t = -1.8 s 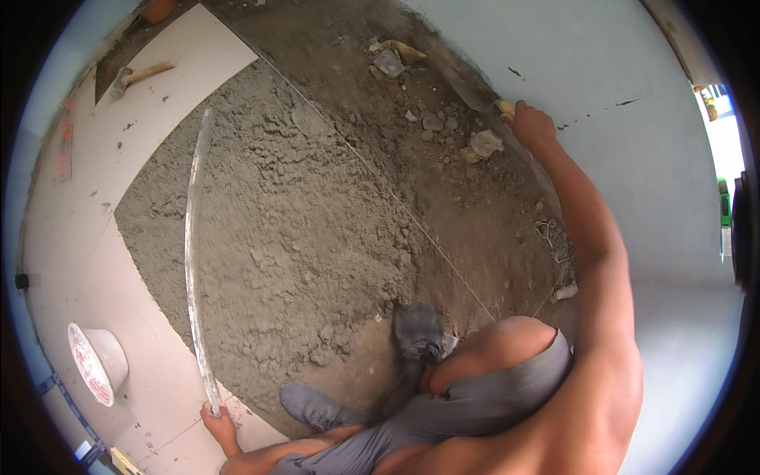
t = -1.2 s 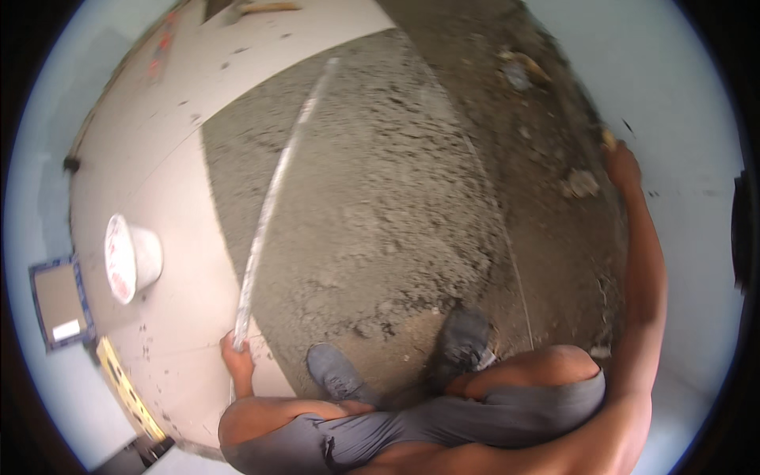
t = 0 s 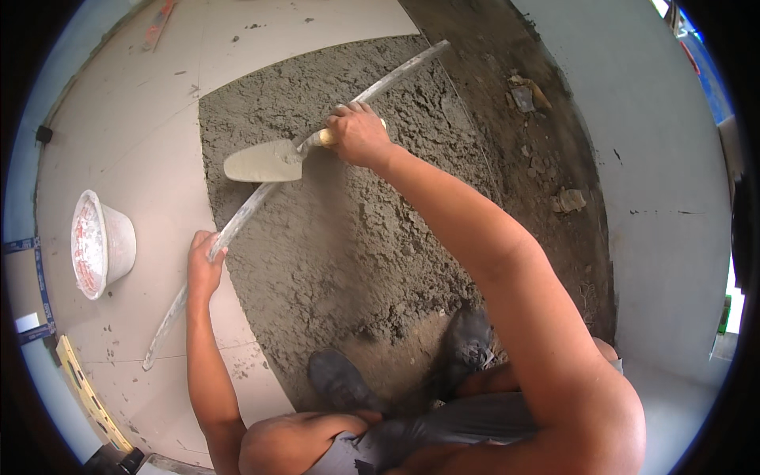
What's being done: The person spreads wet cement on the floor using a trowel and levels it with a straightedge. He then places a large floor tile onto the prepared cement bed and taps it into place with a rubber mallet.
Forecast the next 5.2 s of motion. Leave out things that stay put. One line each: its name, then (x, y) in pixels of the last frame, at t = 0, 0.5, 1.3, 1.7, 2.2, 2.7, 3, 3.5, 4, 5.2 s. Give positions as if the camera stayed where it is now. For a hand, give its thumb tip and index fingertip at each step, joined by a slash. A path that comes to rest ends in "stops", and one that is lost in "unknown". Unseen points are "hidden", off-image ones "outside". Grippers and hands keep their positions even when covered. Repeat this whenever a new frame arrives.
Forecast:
long metal straightedge: (279, 178) (329, 209) (270, 262) (336, 300) (338, 260) (307, 183) (263, 162) (303, 242) (240, 200) (286, 346)
wooden-handled trowel: (287, 156) (314, 220) (331, 236) (340, 311) (334, 282) (298, 192) (285, 147) (316, 236) (260, 167) (367, 313)
left hand: (222, 251)/(219, 239) (218, 284)/(214, 273) (205, 302)/(199, 289) (210, 342)/(205, 327) (200, 325)/(195, 312) (184, 263)/(178, 251) (179, 243)/(171, 230) (199, 300)/(193, 286) (180, 279)/(172, 267) (239, 368)/(231, 355)
right hand: (332, 138)/(332, 126) (362, 193)/(361, 186) (382, 214)/(382, 203) (396, 282)/(396, 276) (372, 258)/(376, 251) (349, 168)/(350, 162) (336, 119)/(329, 115) (372, 211)/(376, 208) (314, 143)/(313, 141) (414, 288)/(413, 289)

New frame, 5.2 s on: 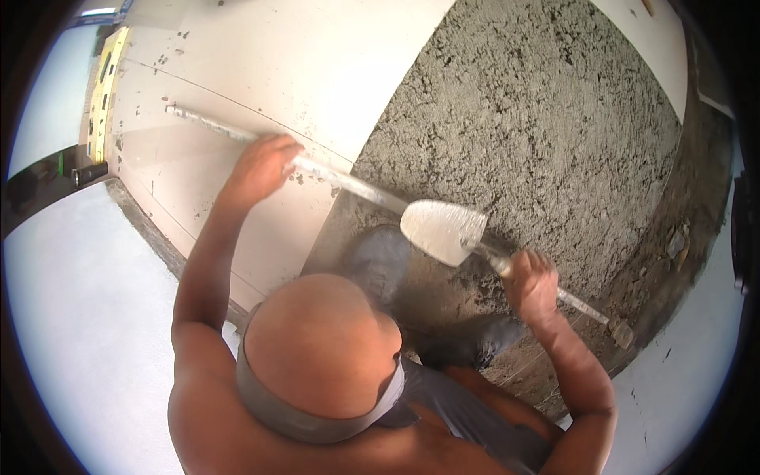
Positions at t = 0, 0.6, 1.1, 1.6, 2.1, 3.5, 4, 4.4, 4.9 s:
long metal straightedge: (374, 195) (344, 10) outside (272, 25) outside stops
wooden-handled trowel: (463, 241) (607, 120) (559, 4) outside (402, 177) (613, 15) (689, 137) (672, 257) (485, 461)
left hand: (295, 167)/(300, 148) (264, 59)/(250, 50) (265, 34)/(251, 33) (278, 39)/(254, 28) (354, 29)/(332, 6) (384, 42)/(353, 8) (368, 39)/(344, 3) (356, 41)/(332, 9) (288, 359)/(266, 346)
right hand: (517, 267)/(518, 267) (606, 178)/(625, 179) (564, 24)/(565, 34) outside (402, 221)/(418, 197) (642, 55)/(644, 50) (701, 175)/(706, 168) (665, 266)/(666, 270) (473, 472)/(466, 472)

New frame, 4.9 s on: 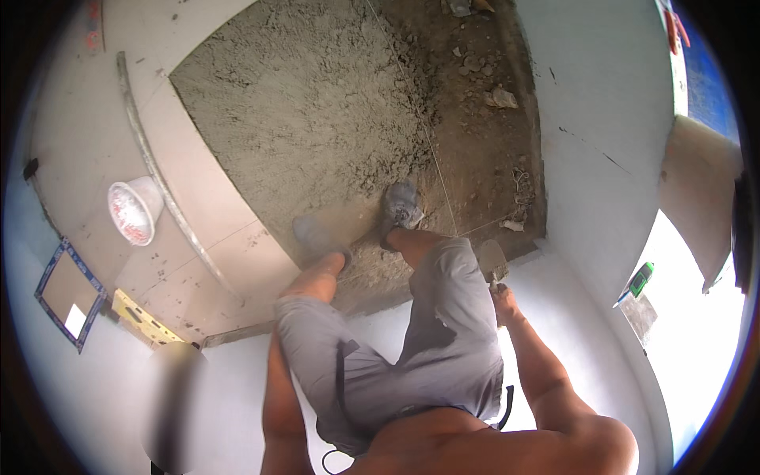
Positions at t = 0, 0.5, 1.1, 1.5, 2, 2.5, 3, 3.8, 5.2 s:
wooden-handled trowel: (493, 271) (464, 229) (442, 166) (454, 174) (636, 320) hidden (734, 200) hidden hidden
left hand: (289, 299)/(294, 305) (344, 355)/(323, 350) (360, 358)/(316, 348) (349, 352)/(313, 340) (294, 315)/(288, 306) (235, 291)/(233, 282) (309, 229)/(288, 221) outside outside/(481, 25)
right hand: (486, 284)/(489, 288) (469, 251)/(469, 239) (445, 183)/(446, 184) (459, 197)/(463, 188) (592, 367)/(608, 340) unknown

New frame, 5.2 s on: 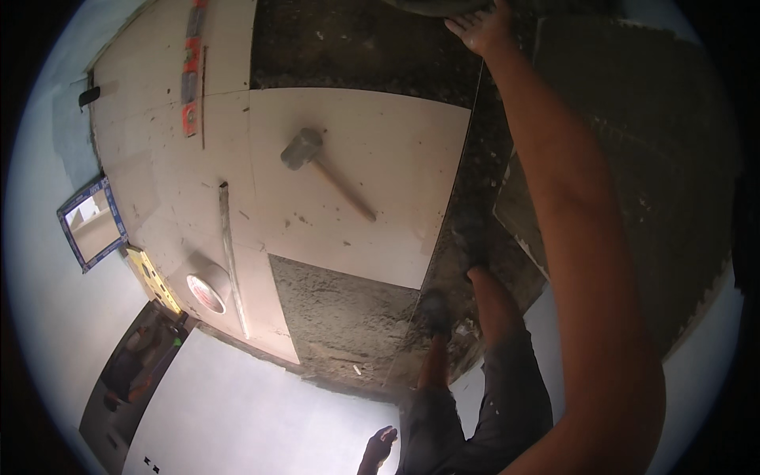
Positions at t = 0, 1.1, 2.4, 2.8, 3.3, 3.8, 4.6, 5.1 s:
small orange cement bucket: (437, 5) outside outside (577, 435) (574, 442) hidden hidden hidden
left hand: (396, 431)/(392, 428) (250, 439)/(240, 423) unknown
right hand: outside/(471, 10) outside outside (581, 438)/(581, 415) (563, 450)/(559, 439) outside (639, 370)/(638, 354) (674, 260)/(685, 258)

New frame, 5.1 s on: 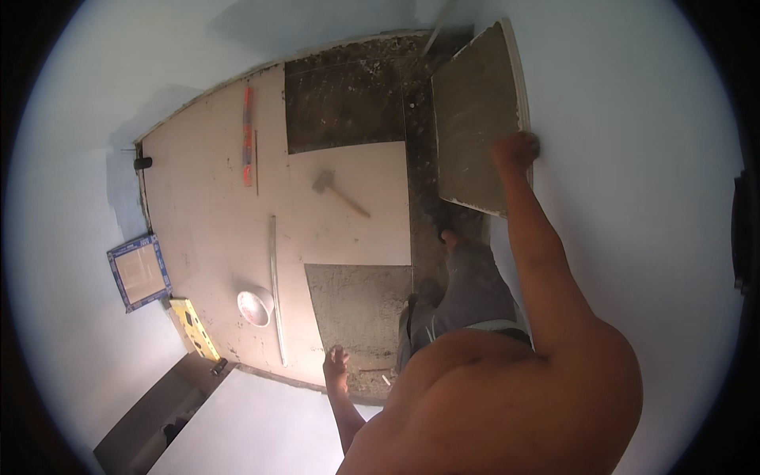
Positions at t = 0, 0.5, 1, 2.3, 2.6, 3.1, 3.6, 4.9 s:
large beige tile with cement-coated back: (477, 122) (477, 122) (477, 122) (477, 122) (477, 122) (477, 122) (492, 126) (423, 121)
left hand: (341, 346)/(339, 347) (369, 336)/(368, 338) (362, 319)/(354, 322) (245, 169)/(247, 182) (301, 23)/(304, 26) (486, 7)/(486, 8) (502, 14)/(497, 13) (420, 24)/(405, 13)
right hand: (506, 137)/(524, 135) (509, 140)/(524, 139) (507, 139)/(523, 138) (505, 149)/(523, 159) (450, 192)/(452, 201) (514, 238)/(505, 241) (527, 228)/(517, 230) (454, 223)/(454, 226)

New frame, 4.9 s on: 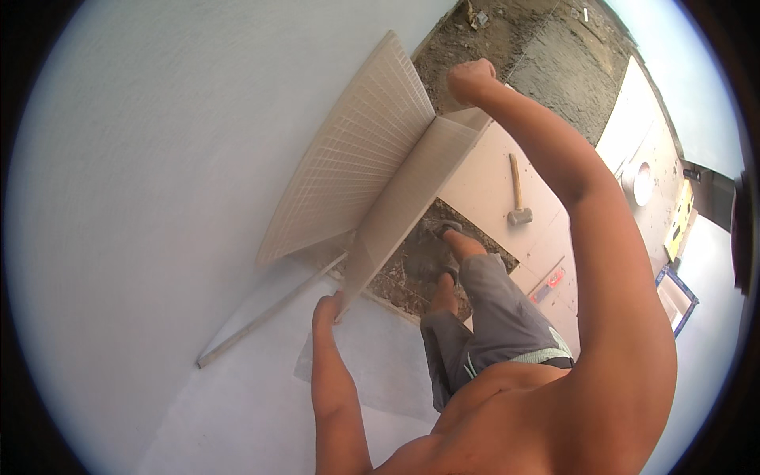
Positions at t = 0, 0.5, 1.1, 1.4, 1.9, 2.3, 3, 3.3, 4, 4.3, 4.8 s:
large beige tile with cement-coated back: (410, 199) (419, 207) (468, 238) (505, 255) (537, 213) (547, 138) (572, 76) (589, 67) (607, 51) (614, 44) (592, 75)
left hand: (342, 289)/(345, 307) (354, 293)/(361, 307) (374, 338)/(374, 340) (407, 320)/(393, 325) (533, 186)/(494, 189) (510, 31)/(482, 36) outside outside (672, 40)/(666, 31) (684, 72)/(680, 65) (672, 122)/(669, 122)
right hand: (469, 93)/(469, 90) (486, 117)/(487, 114) (586, 206)/(596, 209) (614, 266)/(619, 274) (624, 301)/(623, 312) (646, 221)/(645, 239) (650, 188)/(648, 210) (652, 177)/(645, 201) (611, 62)/(594, 59) (602, 12)/outside (562, 0)/outside

